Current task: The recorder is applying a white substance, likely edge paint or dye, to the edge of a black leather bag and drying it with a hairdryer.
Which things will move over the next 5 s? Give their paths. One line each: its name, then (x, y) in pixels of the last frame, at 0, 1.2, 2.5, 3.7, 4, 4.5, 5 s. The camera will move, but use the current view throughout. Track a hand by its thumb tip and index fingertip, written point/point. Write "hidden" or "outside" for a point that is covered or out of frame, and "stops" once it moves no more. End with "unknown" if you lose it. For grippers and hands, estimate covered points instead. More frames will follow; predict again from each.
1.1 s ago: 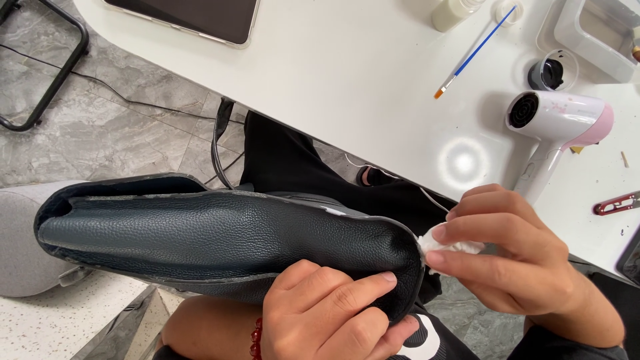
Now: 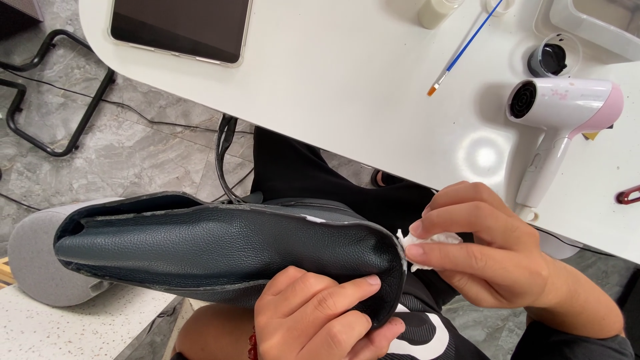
black leather bag: (240, 250) (268, 247) (243, 250) (228, 249) (229, 249) (240, 275) (274, 305)
crumpled white tissue: (430, 246) (430, 247) (426, 249) (423, 249) (422, 251) (431, 174) (432, 105)
left hand: (401, 318)/(352, 321) (406, 316)/(372, 314) (398, 314)/(358, 314) (387, 318)/(345, 322) (388, 319)/(348, 322) (367, 339)/(335, 342) outside
right hand: (424, 253)/(413, 242) (435, 258)/(426, 247) (423, 259)/(414, 246) (417, 274)/(402, 253) (417, 278)/(404, 255) (433, 174)/(435, 167) (464, 132)/(461, 126)

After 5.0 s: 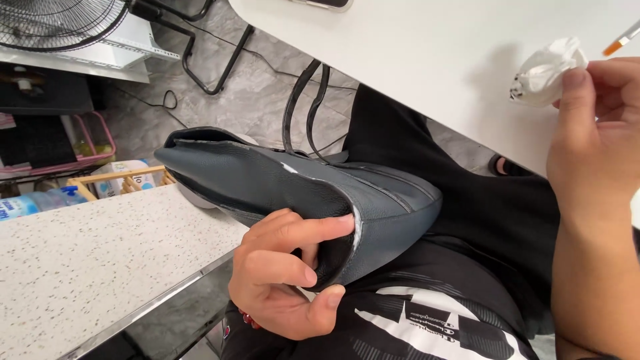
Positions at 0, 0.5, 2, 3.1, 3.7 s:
black leather bag: (285, 198) (272, 175) (275, 180) (267, 173) (266, 170)
crumpled white tissue: (548, 72) (527, 24) stops
left hand: (341, 283)/(305, 265) (392, 271)/(348, 258) (356, 251)/(354, 259) (355, 252)/(344, 262) (362, 251)/(350, 260)
right hand: (577, 104)/(574, 96) (536, 106)/(546, 97) (462, 250)/(455, 203) (445, 242)/(447, 204) (434, 238)/(442, 192)

